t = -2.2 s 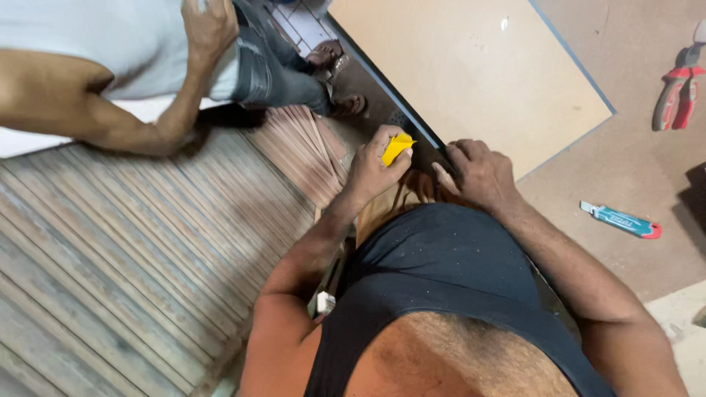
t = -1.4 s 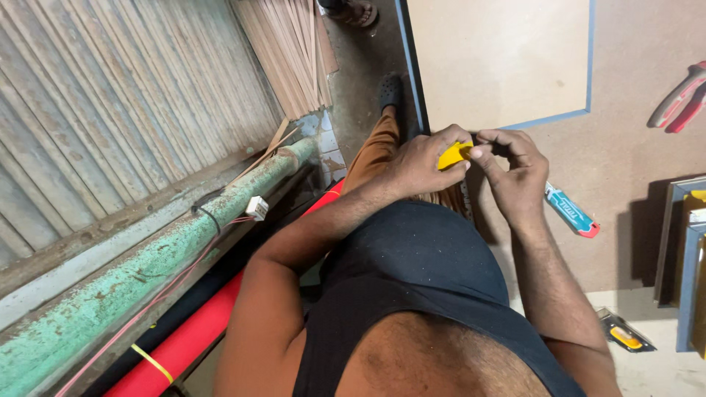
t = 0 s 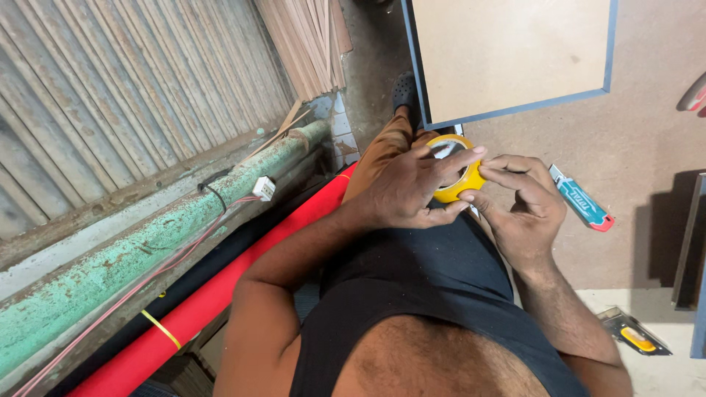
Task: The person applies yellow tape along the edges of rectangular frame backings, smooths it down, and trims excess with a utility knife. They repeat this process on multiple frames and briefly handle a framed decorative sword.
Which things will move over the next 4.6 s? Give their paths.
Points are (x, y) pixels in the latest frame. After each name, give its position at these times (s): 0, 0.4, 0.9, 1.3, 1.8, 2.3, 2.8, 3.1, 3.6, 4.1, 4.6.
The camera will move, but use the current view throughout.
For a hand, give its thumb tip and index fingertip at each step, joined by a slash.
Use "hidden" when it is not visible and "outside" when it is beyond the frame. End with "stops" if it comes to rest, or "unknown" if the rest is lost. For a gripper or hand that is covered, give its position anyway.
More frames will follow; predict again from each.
yellow tape roll: (455, 170) (452, 176) (403, 145) (412, 140) (414, 136) (416, 134) (415, 131) (417, 131) (421, 130) (424, 130) (400, 119)
teal and red utility knife: (582, 201) (582, 201) (582, 201) (582, 201) (582, 201) (582, 201) (582, 201) (534, 192) (460, 180) (433, 149) (510, 44)
left hand: (469, 208)/(481, 149) (471, 216)/(489, 156) (418, 149)/(417, 138) (436, 132)/(434, 129) (433, 126)/(426, 132) (433, 122)/(427, 131) (436, 120)/(431, 127) (437, 123)/(432, 121) (435, 125)/(432, 124) (432, 124)/(432, 121) (411, 115)/(409, 105)
right hand: (464, 197)/(483, 172) (482, 182)/(488, 179) (603, 106)/(605, 112) (606, 90)/(609, 94) (606, 89)/(609, 94) (604, 85)/(621, 85) (461, 152)/(495, 101) (557, 173)/(611, 143) (468, 168)/(461, 152) (430, 145)/(445, 146) (500, 58)/(520, 26)

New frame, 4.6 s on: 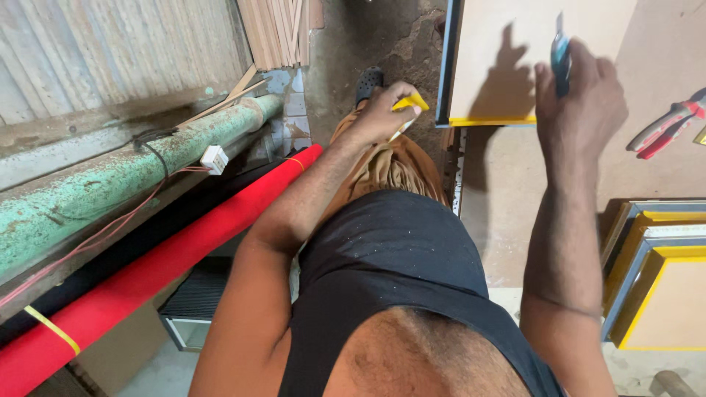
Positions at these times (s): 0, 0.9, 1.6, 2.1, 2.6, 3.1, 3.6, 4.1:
yellow tape roll: (407, 110) (459, 69) (463, 70) (523, 126) (476, 53) outside outside outside
teal and red utility knife: (560, 61) (628, 20) stops
left hand: (421, 109)/(419, 98) (461, 104)/(482, 90) (450, 116)/(486, 94) (505, 150)/(539, 131) (476, 57)/(524, 62) outside outside outside
right hand: (544, 72)/(573, 47) (585, 111)/(568, 98) (533, 118)/(542, 106) (585, 139)/(591, 134) (475, 89)/(481, 92) (463, 182)/(462, 183) (474, 173)/(474, 178) (451, 182)/(455, 184)

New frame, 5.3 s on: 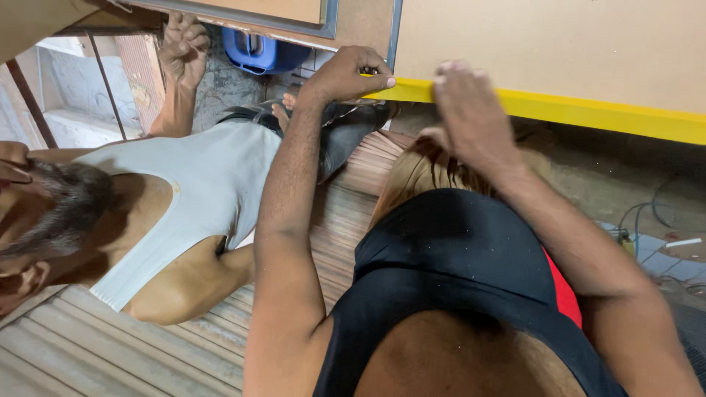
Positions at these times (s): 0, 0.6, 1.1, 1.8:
yellow tape roll: (371, 86) (377, 88) (389, 90) (405, 84)
teal and red utility knife: hidden hidden outside (391, 121)
left hand: (391, 85)/(385, 81) (396, 85)/(391, 79) (405, 83)/(400, 78) (411, 69)/(412, 68)
right hand: (421, 133)/(443, 79) outside (574, 20)/(572, 14) (406, 123)/(424, 123)

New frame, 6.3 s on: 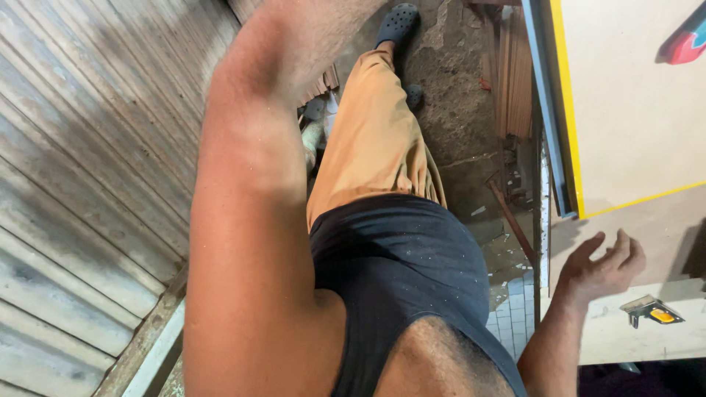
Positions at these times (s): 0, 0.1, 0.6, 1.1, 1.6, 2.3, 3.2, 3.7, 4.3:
yellow tape roll: hidden hidden outside (487, 51) (469, 18) outside outside outside (516, 76)
right hand: (608, 236)/(616, 232) (597, 197)/(608, 190) (526, 54)/(550, 30) (510, 48)/(526, 50) outside outside (529, 14)/outside outside outside

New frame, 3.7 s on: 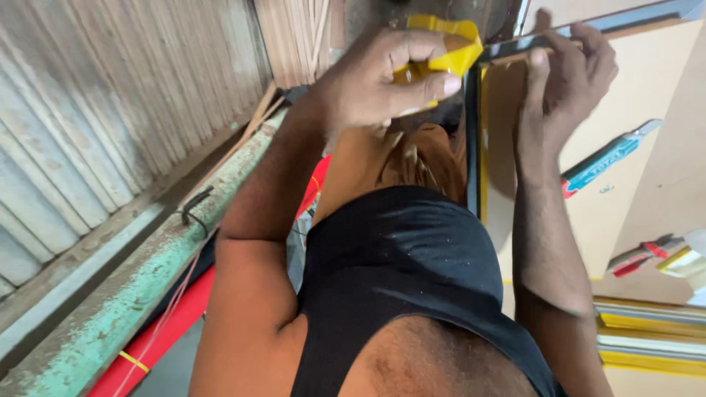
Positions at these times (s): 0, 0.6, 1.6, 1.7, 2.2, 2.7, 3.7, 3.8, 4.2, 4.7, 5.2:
yellow tape roll: (428, 64) (427, 187) (451, 95) (455, 86) (462, 68) (462, 67) (464, 60) (465, 59) (464, 59) stops
teal and red utility knife: (606, 161) (606, 161) (606, 161) (606, 161) (606, 161) (606, 161) (606, 161) (606, 161) (584, 162) (488, 115) (481, 109)
left hand: (456, 84)/(446, 78) (435, 187)/(464, 167) (461, 105)/(468, 84) (470, 100)/(466, 92) (483, 79)/(471, 67) (482, 76)/(470, 67) (479, 79)/(468, 61) (477, 79)/(467, 64) (479, 78)/(463, 64) (470, 78)/(470, 65) (466, 77)/(474, 60)
right hand: (526, 64)/(535, 58) (609, 149)/(567, 125) (689, 76)/(700, 76) (695, 60)/(702, 65) (686, 27)/(692, 37) (689, 23)/(699, 30) (529, 66)/(645, 54) (492, 69)/(593, 49) (565, 154)/(615, 154) (478, 112)/(496, 103) (472, 112)/(488, 107)

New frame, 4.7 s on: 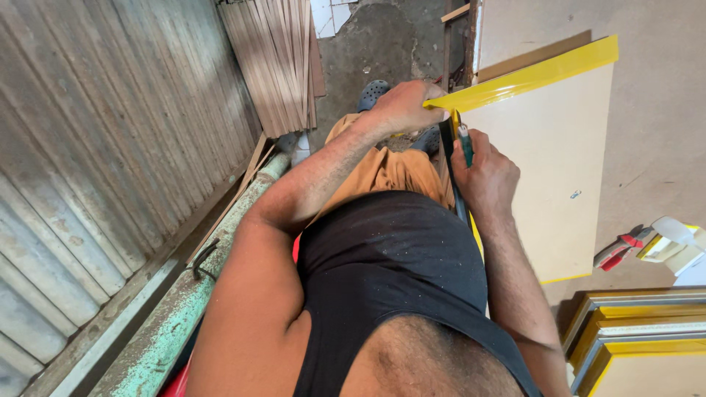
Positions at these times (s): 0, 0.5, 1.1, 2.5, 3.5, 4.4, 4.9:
yellow tape roll: (431, 104) (433, 103) (397, 84) (433, 92) (436, 82) (495, 118) (580, 249)
teal and red utility knife: (466, 144) (458, 140) hidden (527, 175) stops
left hand: (445, 116)/(443, 106) (441, 116)/(445, 101) (421, 96)/(406, 73) (467, 114)/(451, 93) (466, 108)/(452, 82) (504, 135)/(503, 120) (565, 263)/(572, 254)
right hand: (457, 143)/(470, 135) (451, 144)/(464, 138) (503, 141)/(503, 122) (500, 124)/(545, 63) (442, 128)/(471, 101) (554, 177)/(575, 165) (588, 269)/(590, 271)

